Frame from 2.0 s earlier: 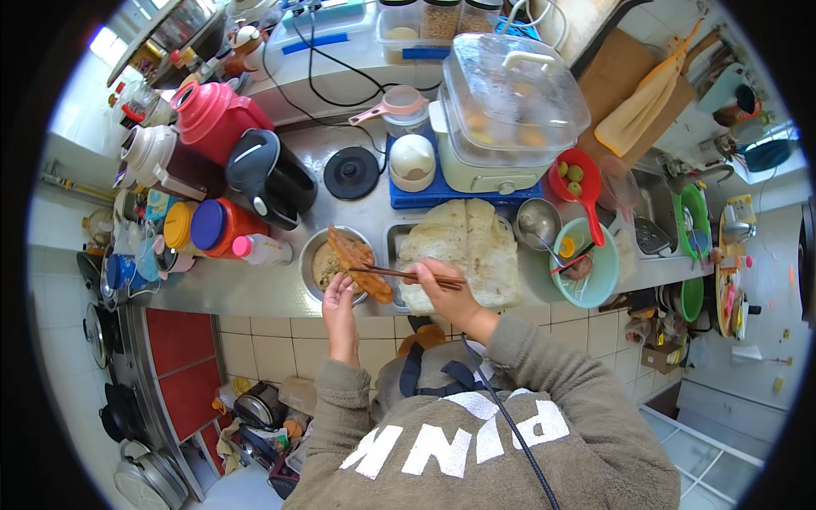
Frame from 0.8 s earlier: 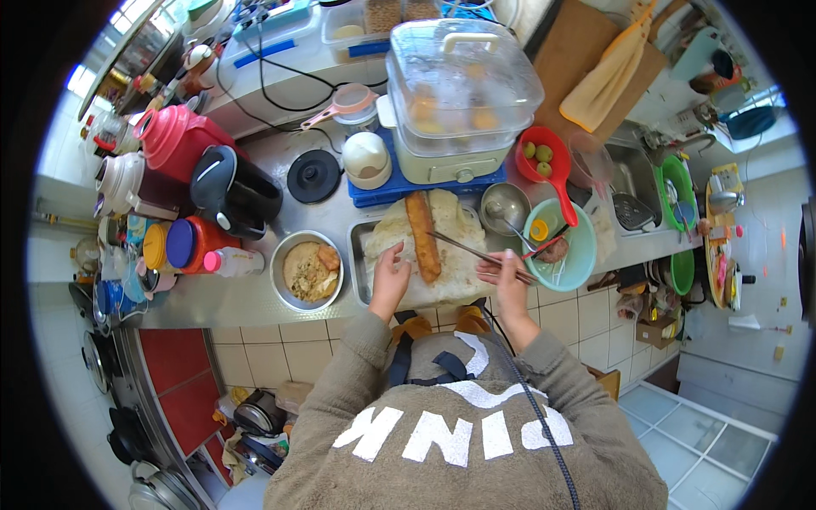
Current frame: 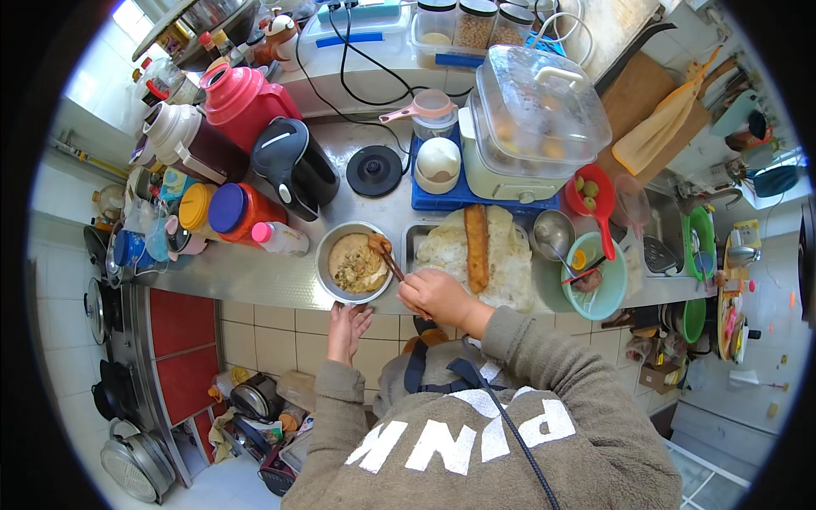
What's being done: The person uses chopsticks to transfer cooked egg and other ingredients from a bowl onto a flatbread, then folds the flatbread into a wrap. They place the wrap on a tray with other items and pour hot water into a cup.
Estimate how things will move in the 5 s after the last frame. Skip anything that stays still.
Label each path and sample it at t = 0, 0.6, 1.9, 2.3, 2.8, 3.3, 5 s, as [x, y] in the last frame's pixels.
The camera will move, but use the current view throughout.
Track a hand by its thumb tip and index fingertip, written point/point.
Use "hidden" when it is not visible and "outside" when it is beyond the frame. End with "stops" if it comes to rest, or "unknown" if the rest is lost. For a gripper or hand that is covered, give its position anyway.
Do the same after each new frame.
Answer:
brown wooden chopsticks: [398, 272] [452, 265] [531, 281] [534, 277] [426, 291] [436, 286] [490, 273]
round metal bowl of egg filling: [354, 263] [354, 264] [364, 271] [364, 271] [362, 271] [361, 269] [450, 262]
small fried dough piece: [379, 244] [396, 252] [489, 254] stops
left hand: [348, 305]/[343, 300] [349, 295]/[344, 288] [356, 304]/[350, 301] [355, 304]/[353, 300] [325, 286]/[323, 283] [329, 272]/[328, 263] [410, 284]/[395, 268]
right hand: [402, 297]/[414, 294] [475, 261]/[461, 267] [546, 281]/[534, 285] [562, 273]/[542, 279] [430, 286]/[432, 292] [445, 283]/[442, 289] [495, 295]/[501, 290]

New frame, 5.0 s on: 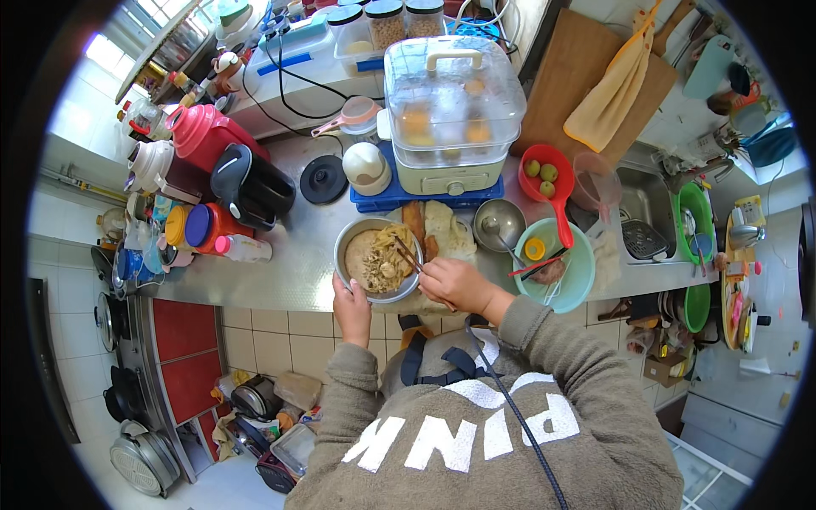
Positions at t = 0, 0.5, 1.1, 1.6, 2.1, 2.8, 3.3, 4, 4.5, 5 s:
brown wooden chopsticks: [418, 268] [447, 249] [447, 251] [459, 237] [466, 248] [425, 274] [449, 265] [424, 266] [449, 275] [411, 284]
round metal bowl of egg filling: [379, 259] [373, 256] [371, 261] [374, 265] [371, 269] [373, 254] [374, 257] [374, 259] [368, 269] [373, 278]
left hand: [354, 282]/[341, 267] [347, 275]/[335, 261] [345, 281]/[335, 266] [348, 284]/[336, 267] [345, 288]/[334, 271] [351, 279]/[336, 265] [350, 281]/[336, 269] [348, 283]/[337, 267] [342, 291]/[331, 274] [343, 296]/[335, 279]
right hand: [425, 290]/[431, 284] [446, 256]/[447, 252] [448, 258]/[451, 256] [463, 239]/[462, 237] [471, 249]/[468, 247] [434, 294]/[441, 289] [451, 272]/[452, 267] [429, 286]/[436, 281] [453, 280]/[457, 277] [420, 298]/[424, 294]

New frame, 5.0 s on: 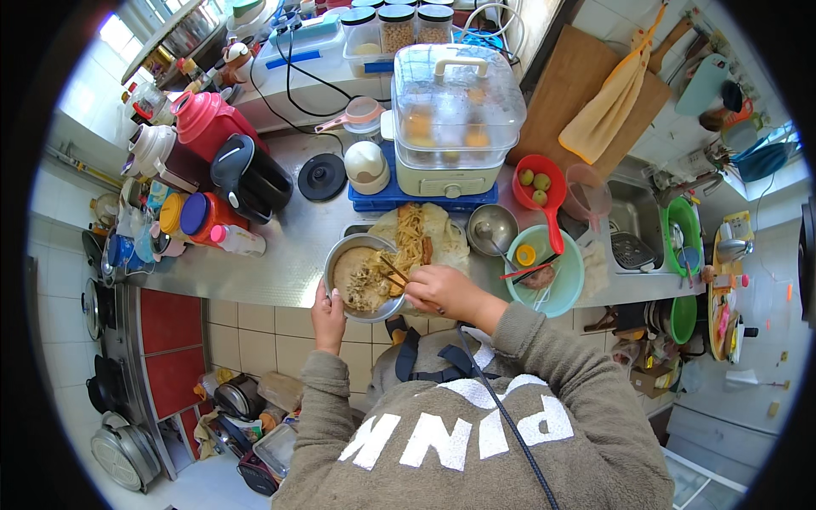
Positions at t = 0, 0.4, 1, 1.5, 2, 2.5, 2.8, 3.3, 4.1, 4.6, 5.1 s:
brown wooden chopsticks: [405, 282] [421, 281] [433, 281] [432, 279] [421, 272] [423, 271] [416, 265] [451, 263] [446, 246] [455, 242] [448, 254]
round metal bowl of egg filling: [366, 277] [366, 274] [358, 279] [358, 278] [373, 269] [371, 260] [367, 258] [367, 258] [374, 257] stops
left hand: [335, 293]/[328, 276] [336, 292]/[327, 274] [328, 296]/[320, 278] [329, 294]/[321, 276] [340, 282]/[333, 263] [341, 277]/[333, 257] [341, 275]/[329, 256] [339, 274]/[328, 256] [342, 273]/[334, 256] stops
right hand: [414, 296]/[418, 293] [434, 303]/[437, 298] [438, 293]/[444, 290] [438, 289]/[436, 284] [423, 285]/[426, 279] [423, 280]/[430, 278] [421, 285]/[430, 279] [442, 264]/[444, 259] [467, 234]/[450, 244] [471, 233]/[458, 238] [461, 248]/[450, 249]

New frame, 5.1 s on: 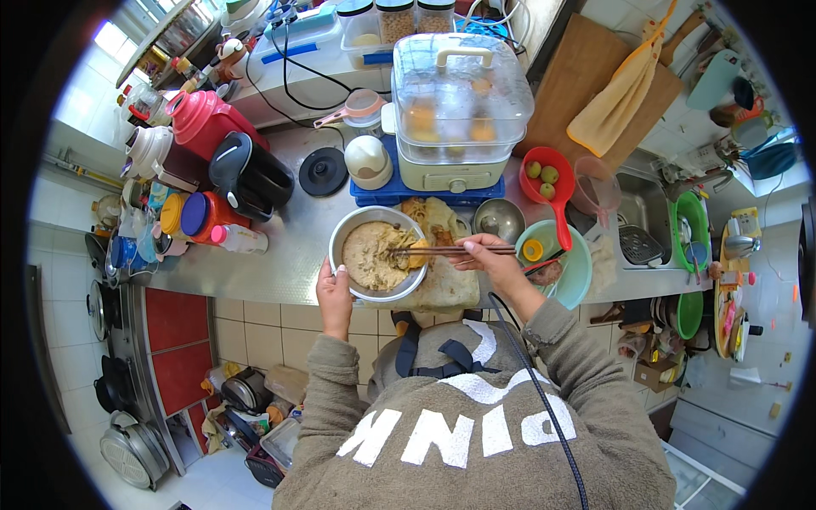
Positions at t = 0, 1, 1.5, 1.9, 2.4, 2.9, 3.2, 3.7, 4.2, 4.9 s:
brown wooden chopsticks: [453, 251] [448, 257] [435, 267] [441, 259] [438, 253] [441, 257] [447, 251] [450, 248] [461, 247] [437, 283]
right hand: [466, 245]/[456, 246] [453, 257]/[448, 254] [435, 273]/[430, 266] [445, 267]/[441, 260] [441, 256]/[438, 249] [442, 256]/[440, 253] [447, 254]/[444, 247] [452, 249]/[449, 243] [465, 245]/[461, 243] [437, 292]/[444, 288]

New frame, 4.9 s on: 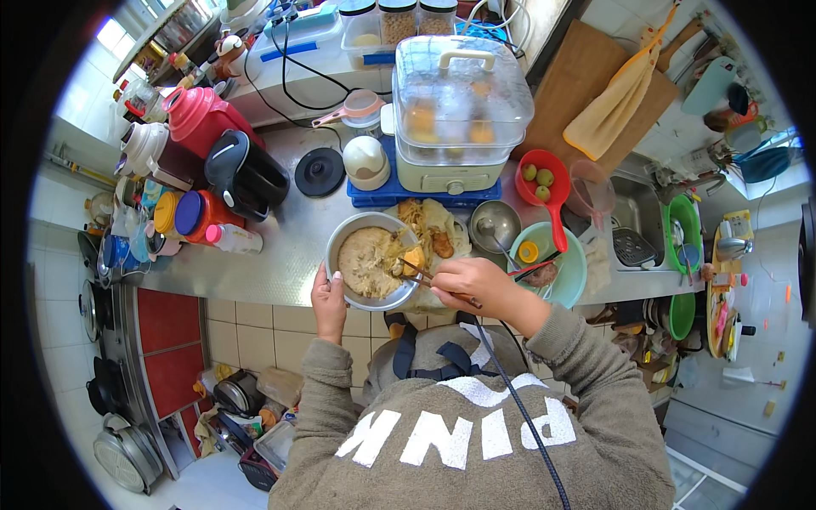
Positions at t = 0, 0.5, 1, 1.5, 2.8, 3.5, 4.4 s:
brown wooden chopsticks: [436, 284] [434, 283] [439, 272] [438, 268] [481, 264] [433, 287] [541, 264]
round metal bowl of egg filling: [374, 260] [374, 266] [384, 266] [386, 266] [325, 278] [342, 270] [336, 253]
left hand: [339, 275]/[332, 256] [339, 279]/[333, 258] [347, 279]/[341, 258] [348, 276]/[343, 256] [295, 299]/[290, 285] [308, 287]/[303, 269] [300, 269]/[300, 253]
right hand: [436, 293]/[444, 289] [432, 289]/[438, 286] [454, 265]/[447, 272] [453, 259]/[441, 268] [504, 254]/[488, 263] [451, 278]/[441, 288] [568, 253]/[562, 255]

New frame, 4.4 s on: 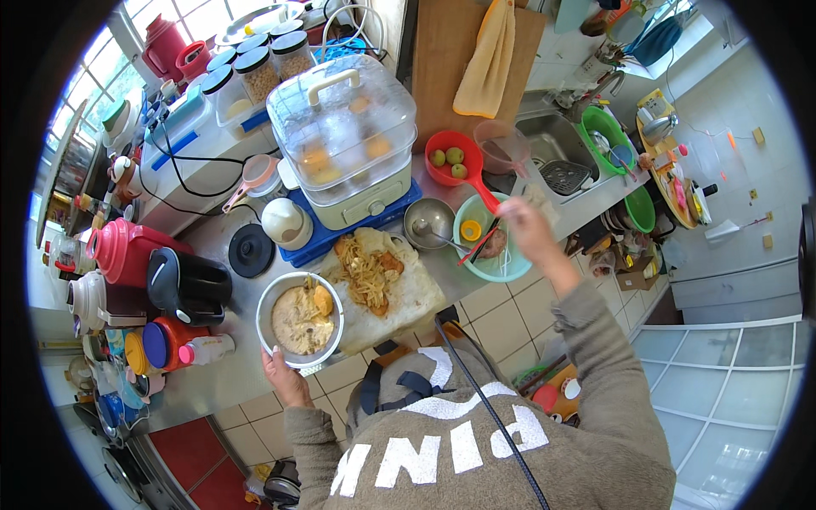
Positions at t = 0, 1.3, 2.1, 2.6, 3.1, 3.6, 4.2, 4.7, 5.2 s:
brown wooden chopsticks: [485, 237] [413, 313] [419, 313] [434, 300] [445, 272] [417, 244] [425, 246] [398, 315] [399, 319]
round metal bowl of egg filling: [300, 319] [317, 314] [325, 318] [327, 320] [317, 334] [315, 332] [314, 325] [317, 317] [323, 318]
metal spoon: [446, 240] [344, 315] [358, 326] [370, 323] [378, 265] [380, 244] [382, 238] [347, 318] [354, 325]
left hand: [276, 349]/[268, 335] [285, 344]/[274, 327] [291, 347]/[280, 329] [299, 351]/[285, 333] [293, 363]/[279, 348] [288, 359]/[276, 345] [288, 352]/[277, 338] [290, 346]/[278, 330] [294, 346]/[283, 330]
right hand: [504, 215]/[500, 219] [398, 308]/[393, 300] [409, 316]/[399, 310] [397, 303]/[400, 305] [410, 254]/[410, 258] [399, 240]/[401, 238] [410, 241]/[412, 239] [393, 314]/[382, 306] [399, 315]/[379, 311]

